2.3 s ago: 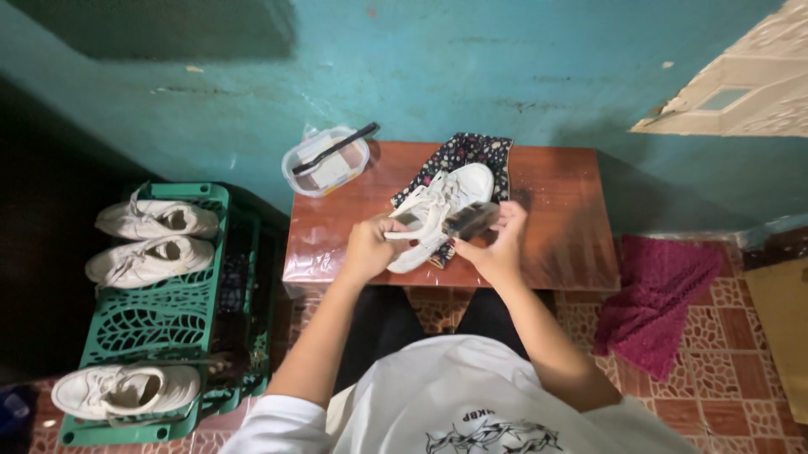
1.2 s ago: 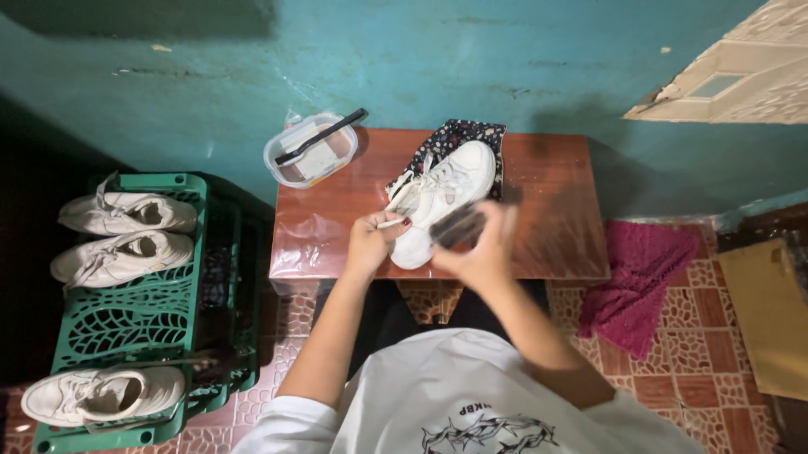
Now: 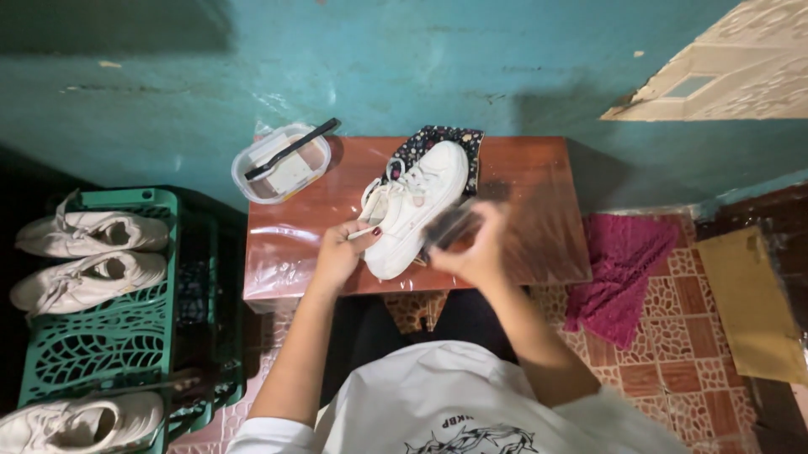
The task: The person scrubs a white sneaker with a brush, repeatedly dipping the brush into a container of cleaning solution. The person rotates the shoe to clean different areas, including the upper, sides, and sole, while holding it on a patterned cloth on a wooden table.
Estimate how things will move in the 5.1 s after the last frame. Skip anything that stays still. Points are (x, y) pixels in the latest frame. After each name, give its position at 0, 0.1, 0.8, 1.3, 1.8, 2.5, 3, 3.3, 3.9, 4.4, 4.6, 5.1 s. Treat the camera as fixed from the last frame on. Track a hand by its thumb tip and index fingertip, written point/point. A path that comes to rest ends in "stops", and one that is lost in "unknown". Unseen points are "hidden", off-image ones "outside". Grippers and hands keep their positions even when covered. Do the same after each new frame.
white sneaker: (415, 208) (416, 208) (423, 207) (431, 197) (432, 195) (419, 197) (411, 233) (422, 213) (418, 214) (424, 221) stops
dark-bristled scrub brush: (452, 224) (453, 225) (427, 263) (451, 262) (449, 255) (486, 244) (511, 239) (512, 241) (437, 268) (426, 277) (419, 283) (444, 261)
left hand: (381, 233)/(380, 234) (383, 233)/(381, 234) (393, 230)/(393, 227) (407, 226)/(407, 228) (415, 237)/(404, 247) (395, 237)/(390, 246) (376, 259)/(362, 265) (395, 245)/(385, 249) (389, 251)/(380, 263) (402, 252)/(399, 254) (398, 254)/(377, 219) (401, 253)/(389, 223)
right hand: (428, 252)/(468, 208) (416, 266)/(452, 220) (400, 294)/(446, 250) (419, 291)/(459, 260) (422, 277)/(468, 244) (468, 265)/(531, 233) (486, 259)/(551, 235) (488, 260)/(553, 235) (411, 292)/(460, 255) (400, 308)/(440, 265) (395, 313)/(432, 269) (421, 284)/(469, 239)

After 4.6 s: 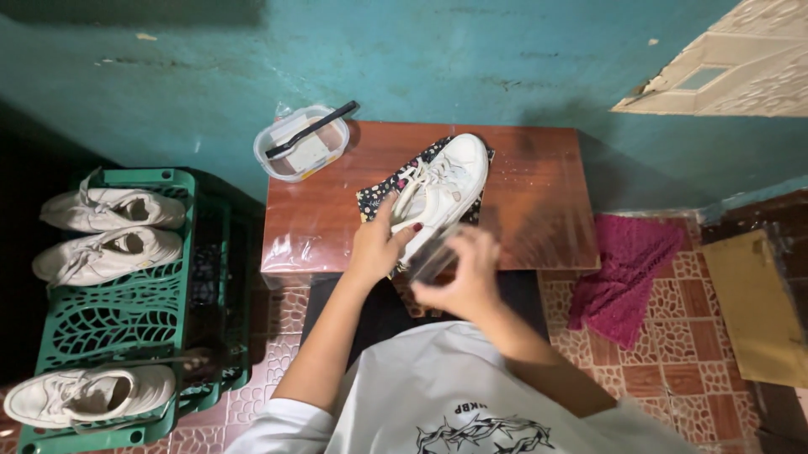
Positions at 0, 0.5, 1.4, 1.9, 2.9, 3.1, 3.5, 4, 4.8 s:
white sneaker: (439, 198) (441, 197) (432, 197) (433, 203) (444, 212) (448, 212) (444, 203) (437, 199) (431, 208)
dark-bristled scrub brush: (436, 256) (460, 236) (490, 203) (449, 243) (540, 212) (542, 208) (501, 190) (499, 177) (512, 170)
left hand: (416, 228)/(395, 195) (418, 229)/(406, 200) (397, 214)/(396, 192) (399, 232)/(400, 203) (418, 199)/(437, 193) (452, 208)/(443, 214) (452, 223)/(442, 229) (450, 216)/(441, 227) (467, 236)/(453, 243)
right hand: (411, 286)/(450, 242) (437, 259)/(485, 214) (461, 225)/(522, 185) (428, 270)/(467, 225) (523, 225)/(586, 206) (526, 219)/(588, 200) (477, 213)/(528, 169) (475, 190)/(525, 153) (487, 182)/(543, 143)

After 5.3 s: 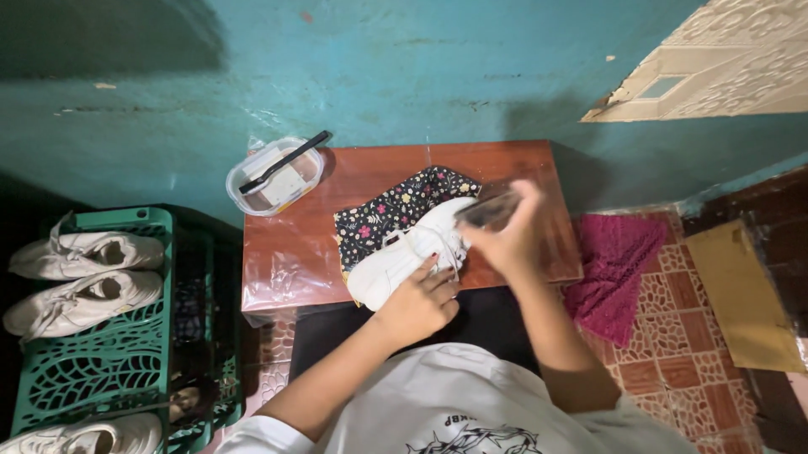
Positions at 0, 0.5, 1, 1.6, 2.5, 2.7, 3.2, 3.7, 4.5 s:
dark-bristled scrub brush: (486, 209) (466, 221) (465, 226) (485, 210) (499, 205) (473, 223) (464, 237) (472, 226) (499, 216)
right hand: (461, 229)/(514, 184) (447, 244)/(487, 195) (445, 253)/(489, 200) (460, 234)/(511, 188) (476, 220)/(532, 179) (457, 252)/(498, 197) (450, 271)/(483, 209) (451, 249)/(494, 196) (467, 242)/(529, 194)

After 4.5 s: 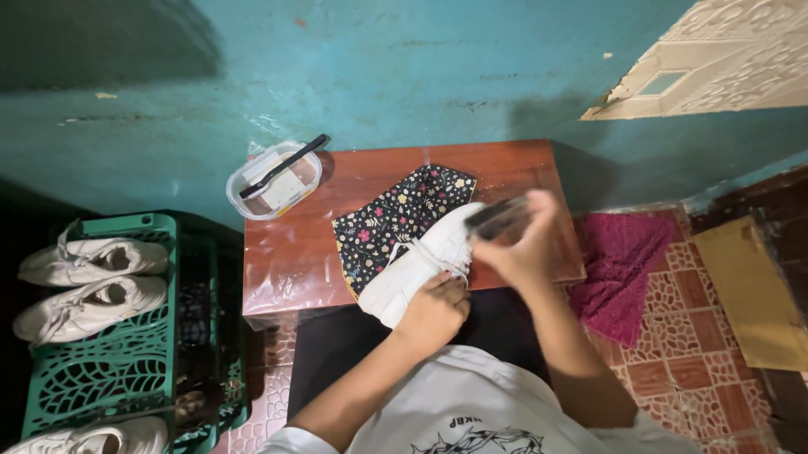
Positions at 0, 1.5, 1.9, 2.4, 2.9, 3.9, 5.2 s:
white sneaker: (420, 262) (426, 228) (423, 227) (419, 228) (416, 226) (404, 232) (404, 235)
dark-bristled scrub brush: (499, 217) (489, 189) (480, 188) (470, 199) (452, 238) (456, 195) (463, 188)
left hand: (467, 299)/(464, 304) (400, 243)/(404, 244) (403, 242)/(408, 243) (403, 241)/(406, 245) (403, 239)/(409, 243) (419, 253)/(418, 260) (420, 253)/(417, 265)
right hand: (467, 243)/(529, 195) (466, 207)/(512, 164) (459, 207)/(498, 161) (465, 231)/(499, 178) (440, 273)/(460, 222) (437, 213)/(479, 178) (439, 205)/(483, 165)

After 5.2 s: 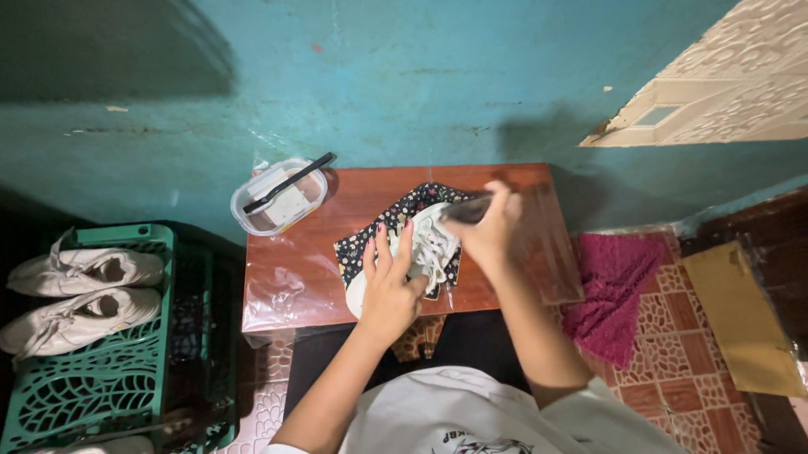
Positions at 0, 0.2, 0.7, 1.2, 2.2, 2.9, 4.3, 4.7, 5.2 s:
dark-bristled scrub brush: (468, 209) (474, 206) (483, 226) (462, 243) (458, 222) (446, 228) (454, 208) (447, 222) (495, 224)
left hand: (426, 273)/(422, 285) (425, 274)/(422, 283) (416, 271)/(420, 279) (412, 269)/(419, 276) (437, 290)/(432, 295) (439, 292)/(436, 297) (428, 283)/(429, 286) (423, 279)/(427, 284) (413, 269)/(421, 270)
right hand: (444, 225)/(488, 187) (452, 225)/(499, 186) (465, 253)/(507, 213) (448, 272)/(489, 216) (439, 243)/(483, 191) (433, 257)/(462, 196) (432, 230)/(472, 176) (431, 249)/(465, 190) (472, 244)/(526, 203)

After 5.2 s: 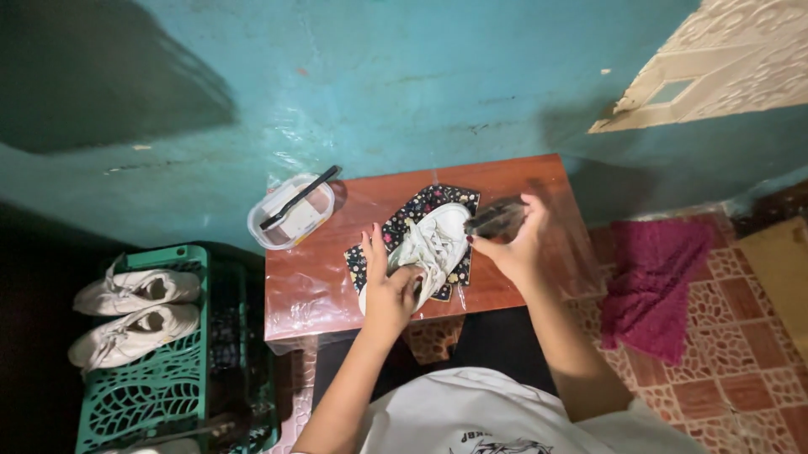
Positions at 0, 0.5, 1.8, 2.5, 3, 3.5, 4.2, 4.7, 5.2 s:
dark-bristled scrub brush: (496, 219) (474, 236) (463, 253) (468, 252) (461, 257) (452, 237) (440, 215) (459, 235) (467, 242)
left hand: (414, 270)/(422, 271) (408, 262)/(413, 265) (400, 257)/(404, 258) (399, 256)/(401, 258) (401, 258)/(403, 259) (402, 264)/(413, 273) (401, 267)/(414, 276) (408, 261)/(411, 267) (410, 262)/(410, 265)
right hand: (475, 241)/(527, 196) (460, 263)/(497, 212) (447, 283)/(487, 232) (451, 277)/(507, 229) (446, 287)/(488, 234) (441, 263)/(483, 207) (425, 241)/(465, 179) (448, 262)/(490, 203) (453, 271)/(492, 216)

